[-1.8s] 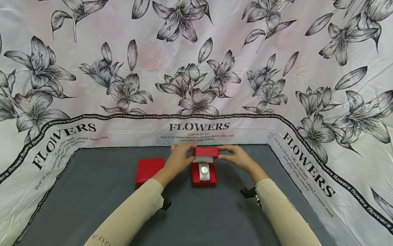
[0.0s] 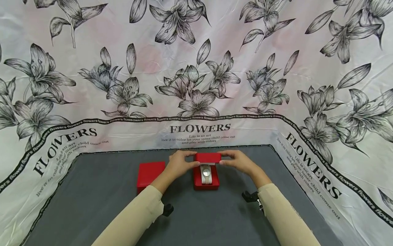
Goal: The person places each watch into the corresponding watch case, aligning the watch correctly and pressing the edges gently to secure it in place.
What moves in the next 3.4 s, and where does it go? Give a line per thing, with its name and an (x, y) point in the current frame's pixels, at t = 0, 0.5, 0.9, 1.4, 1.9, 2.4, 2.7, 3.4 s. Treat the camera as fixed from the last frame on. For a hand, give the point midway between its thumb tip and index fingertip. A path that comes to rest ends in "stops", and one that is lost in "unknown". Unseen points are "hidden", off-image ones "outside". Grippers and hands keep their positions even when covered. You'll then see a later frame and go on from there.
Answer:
left hand: (202, 157) (202, 159) (201, 160) (201, 164) (201, 168) (203, 175) stops
right hand: (221, 157) (221, 159) (221, 160) (221, 164) (222, 167) (221, 172) stops

